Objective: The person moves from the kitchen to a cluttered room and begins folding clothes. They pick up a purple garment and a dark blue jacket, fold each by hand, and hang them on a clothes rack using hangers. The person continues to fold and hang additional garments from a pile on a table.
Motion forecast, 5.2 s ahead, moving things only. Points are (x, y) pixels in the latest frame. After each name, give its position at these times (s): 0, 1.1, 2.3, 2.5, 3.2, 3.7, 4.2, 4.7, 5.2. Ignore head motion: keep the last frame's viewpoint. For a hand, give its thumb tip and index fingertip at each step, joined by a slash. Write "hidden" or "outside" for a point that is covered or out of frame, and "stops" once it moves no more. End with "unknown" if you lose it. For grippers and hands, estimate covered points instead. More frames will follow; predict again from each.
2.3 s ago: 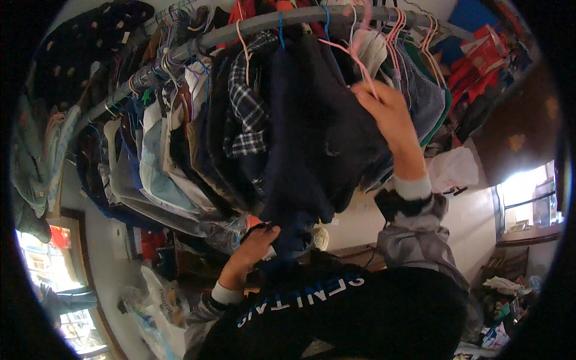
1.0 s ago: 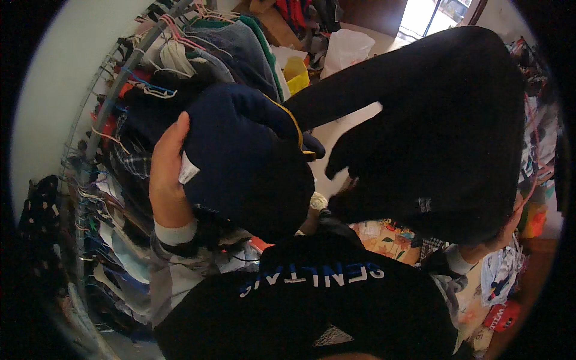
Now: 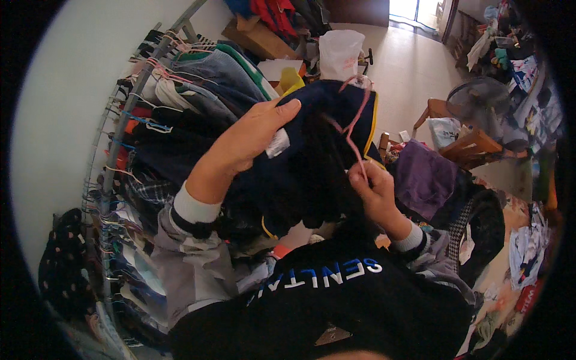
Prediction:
pink hanger: (347, 132) (276, 108) (210, 165) (202, 179) (221, 180) (232, 161) (231, 184) (235, 143) (273, 100)
charcoal sweater with small logo: (333, 180) hidden (255, 179) (251, 178) (252, 196) (253, 190) (254, 183) (255, 176) (265, 145)
navy jacket with yellow trim: (301, 148) (286, 153) (241, 167) (240, 175) (235, 173) (247, 181) (249, 178) (248, 183) (246, 191)
left hand: (302, 107)/(309, 103) (252, 146)/(247, 118) (233, 232)/(227, 214) (227, 237)/(217, 220) (230, 230)/(219, 217) (252, 227)/(237, 211) (238, 220)/(237, 211) (211, 186)/(215, 179) (215, 211)/(216, 210)
right hand: (351, 176)/(351, 177) (253, 162)/(250, 144) (249, 103)/(242, 97) (230, 122)/(222, 116) (241, 146)/(246, 152) (234, 179)/(235, 179) (238, 198)/(242, 198) (262, 160)/(268, 159) (322, 110)/(322, 116)

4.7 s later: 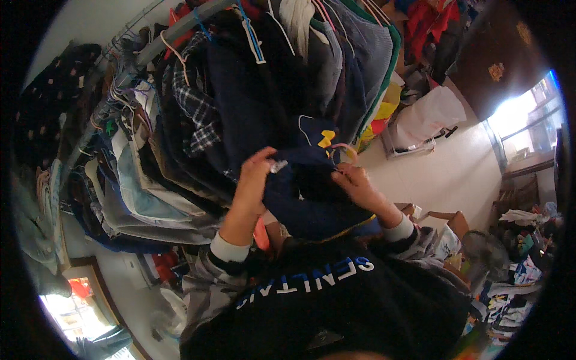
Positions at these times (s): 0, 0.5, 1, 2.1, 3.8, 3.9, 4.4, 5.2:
pink hanger: (340, 153) (423, 179) (386, 131) outside (283, 9) stops
charcoal sweater with small logo: (320, 184) (365, 185) (366, 162) (309, 108) (314, 94) stops
navy jacket with yellow trim: (311, 189) (293, 182) (304, 203) (297, 213) (359, 208) (365, 199) (390, 204) (331, 192)
left hand: (270, 158)/(279, 152) (248, 176)/(247, 171) (295, 228)/(292, 224) (277, 226)/(268, 211) (352, 241)/(370, 219) (353, 246)/(374, 223) (359, 197)/(369, 181) (341, 162)/(346, 154)
right hand: (334, 171)/(337, 172) (419, 188)/(412, 188) (387, 137)/(379, 137) (266, 7)/(272, 11) (340, 197)/(339, 195) (346, 197)/(346, 192) (379, 192)/(380, 183) (352, 180)/(354, 176)

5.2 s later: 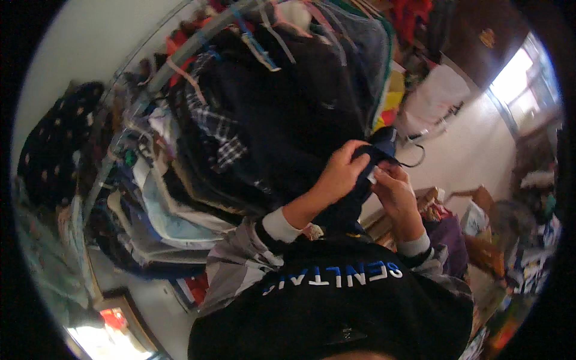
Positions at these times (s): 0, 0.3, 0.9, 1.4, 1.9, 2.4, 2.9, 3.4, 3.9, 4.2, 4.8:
navy jacket with yellow trim: (360, 184) (352, 185) (352, 191) (351, 192) (332, 208) (298, 231) (306, 215) (285, 141) (277, 114) (278, 113) (276, 122)
dark blue hanger with metal hook: (398, 162) (390, 161) (387, 166) (406, 142) (385, 21) outside hidden hidden hidden hidden hidden
blue hanger with white hanger attached: (256, 47) (256, 47) (256, 47) (256, 47) (256, 47) (256, 47) (257, 49) (265, 35) (267, 53) stops
left hand: (365, 154)/(368, 146) (362, 181)/(369, 164) (361, 185)/(360, 179) (340, 190)/(339, 186) (328, 213)/(328, 210) (314, 234)/(311, 232) (336, 212)/(332, 208) (248, 77)/(253, 78) (233, 41)/(237, 42) (231, 37)/(234, 36) (231, 35)/(235, 37)
right hand: (377, 169)/(379, 165) (366, 171)/(366, 169) (363, 180)/(369, 175) (405, 150)/(409, 157) (386, 32)/(390, 35) (325, 0)/outside (261, 64)/(261, 53) (272, 37)/(264, 41) (297, 66)/(289, 66) stops

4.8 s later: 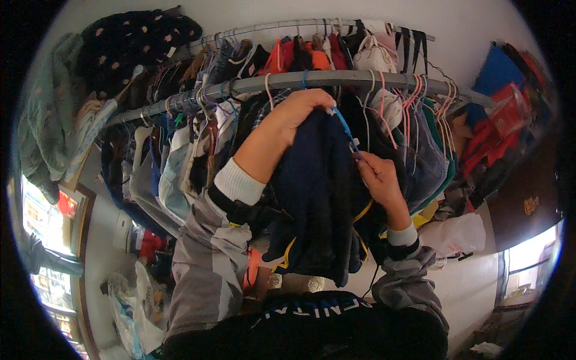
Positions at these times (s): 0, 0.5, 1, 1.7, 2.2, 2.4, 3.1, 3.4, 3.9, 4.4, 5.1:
navy jacket with yellow trim: (313, 198) (314, 207) (313, 214) (203, 299) (143, 263) (137, 256) (149, 250) (150, 253) (137, 248) (148, 207) (146, 207)
blue hanger with white hanger attached: (347, 133) (356, 133) (351, 136) (360, 112) (312, 123) (312, 123) hidden hidden hidden hidden hidden
teal wire hanger: hidden (157, 131) (157, 131) (157, 131) (157, 131) (157, 131) (157, 131) (158, 124) (158, 129) (151, 175) (151, 181)
blue and grey jacket: hidden (162, 189) (162, 189) (162, 189) (162, 189) (162, 189) (162, 189) (162, 189) (163, 169) (147, 144) (147, 144)
left hand: (331, 101)/(333, 104) (336, 104)/(336, 106) (331, 110)/(332, 111) (164, 298)/(176, 286) (136, 262)/(137, 259) (158, 254)/(158, 250) (147, 261)/(147, 258) (156, 261)/(156, 256) (142, 227)/(142, 225) (151, 158)/(154, 158) (151, 161)/(154, 159)
right hand: (362, 164)/(358, 156) (364, 163)/(358, 155) (362, 167)/(356, 159) (365, 118)/(362, 116) (205, 165)/(201, 145) (156, 172)/(162, 153) (202, 145)/(214, 136) (173, 137)/(183, 132) (184, 141)/(184, 140) (178, 184)/(182, 188) (176, 186)/(180, 189)

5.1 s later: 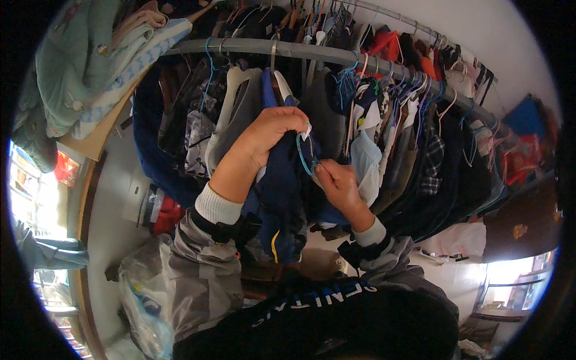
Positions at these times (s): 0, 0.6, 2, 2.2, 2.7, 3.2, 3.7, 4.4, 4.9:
navy jacket with yellow trim: (281, 198) (280, 203) (235, 236) (212, 269) (256, 214) (259, 194) (299, 191) (299, 244) (299, 244)
teal wire hanger: (307, 160) (300, 161) (309, 160) (326, 140) (368, 88) (349, 84) (349, 84) hidden hidden
left hand: (304, 127)/(307, 125) (292, 130)/(297, 128) (301, 138)/(307, 135) (313, 159)/(317, 151) (304, 218)/(297, 190) (283, 240)/(281, 229) (307, 174)/(304, 166) (321, 285)/(315, 281) (317, 317)/(316, 315)
right hand: (319, 167)/(321, 172) (315, 169)/(318, 174) (322, 170)/(323, 175) (325, 166)/(323, 168) (358, 128)/(345, 124) (326, 113)/(325, 103) (339, 201)/(333, 191) (242, 203)/(246, 188) (302, 147)/(298, 148)

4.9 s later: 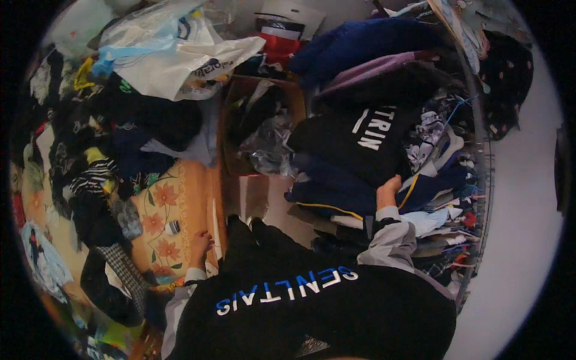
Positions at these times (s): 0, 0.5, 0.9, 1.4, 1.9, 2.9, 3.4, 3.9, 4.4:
black sweatshirt with green lettering: (153, 112) (153, 112) (153, 112) (153, 112) (136, 124) (182, 301) (196, 328) (130, 346) (153, 308)
left hand: (208, 232)/(207, 229) (201, 226)/(202, 223) (190, 238)/(189, 233) (194, 257)/(193, 254) (206, 244)/(205, 241) (197, 322)/(194, 313) outside outside outside
right hand: (396, 167)/(390, 165) (397, 169)/(392, 171) (332, 143)/(331, 147) (187, 126)/(190, 116) (178, 161)/(177, 155) (199, 255)/(195, 247) (136, 245)/(143, 248) (37, 202)/(22, 211) (48, 135)/(33, 143)

